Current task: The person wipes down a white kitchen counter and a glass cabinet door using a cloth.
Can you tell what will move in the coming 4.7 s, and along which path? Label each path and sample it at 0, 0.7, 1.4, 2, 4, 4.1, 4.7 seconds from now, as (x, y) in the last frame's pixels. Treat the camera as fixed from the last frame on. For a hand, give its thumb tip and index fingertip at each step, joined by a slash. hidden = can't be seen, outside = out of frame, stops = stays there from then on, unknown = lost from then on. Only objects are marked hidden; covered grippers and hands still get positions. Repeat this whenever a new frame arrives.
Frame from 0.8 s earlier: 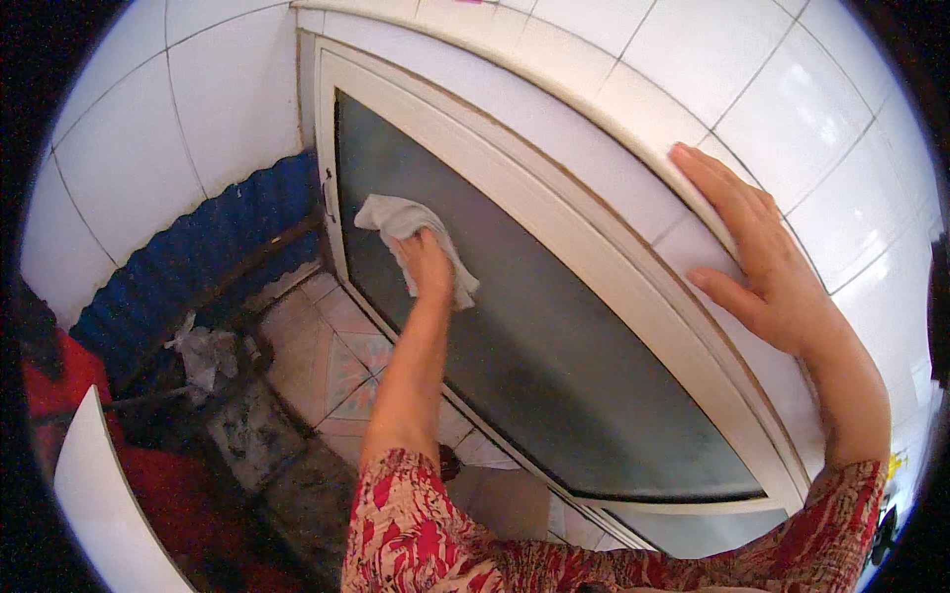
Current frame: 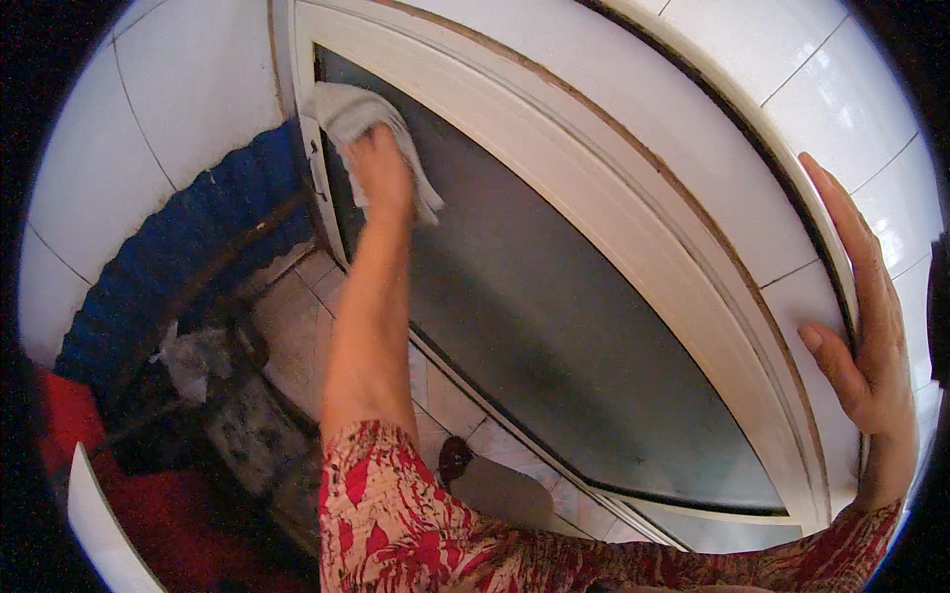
light gray cleaning cloth: (371, 130) (367, 171) (366, 207) (440, 304) (588, 197) (588, 200) (770, 421)
left hand: (383, 120)/(361, 110) (369, 165)/(362, 159) (360, 203)/(368, 200) (437, 300)/(432, 299) (621, 195)/(605, 146) (638, 223)/(620, 166) (787, 441)/(782, 356)
right hand: (809, 334)/(821, 191) (822, 325)/(842, 174) (829, 258)/(832, 125) (810, 218)/(808, 72) (824, 502)/(871, 470) (833, 500)/(874, 473) (830, 527)/(848, 515)

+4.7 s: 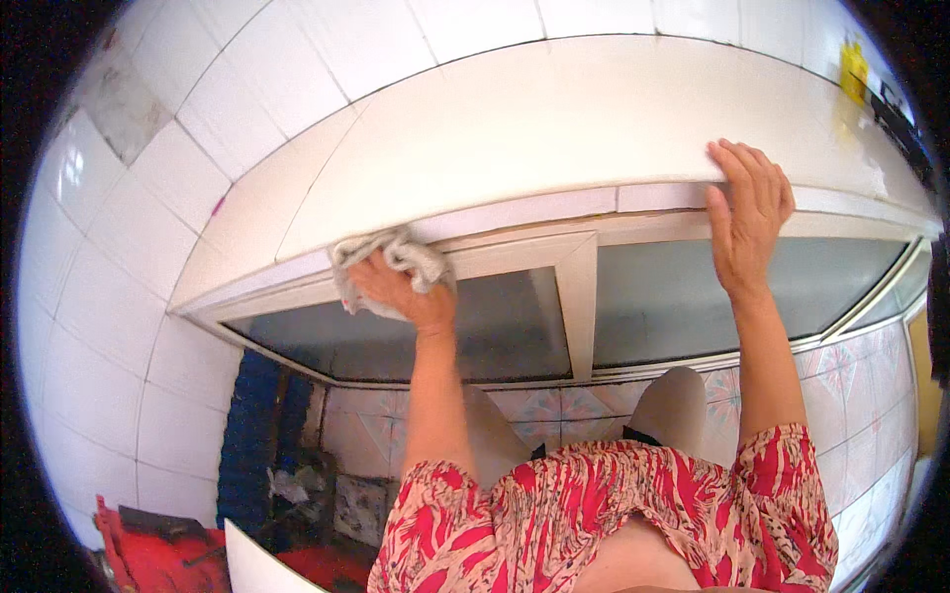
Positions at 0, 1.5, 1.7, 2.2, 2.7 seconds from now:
light gray cleaning cloth: (390, 270) (637, 225) (772, 224) (811, 222) (840, 232)
left hand: (426, 254)/(357, 247) (422, 219)/(420, 195) (417, 218)/(412, 193) (388, 232)/(383, 205) (383, 232)/(379, 205)
right hand: (711, 187)/(715, 149) (628, 247)/(625, 207) (759, 228)/(783, 202) (797, 217)/(830, 213) (854, 215)/(864, 224)

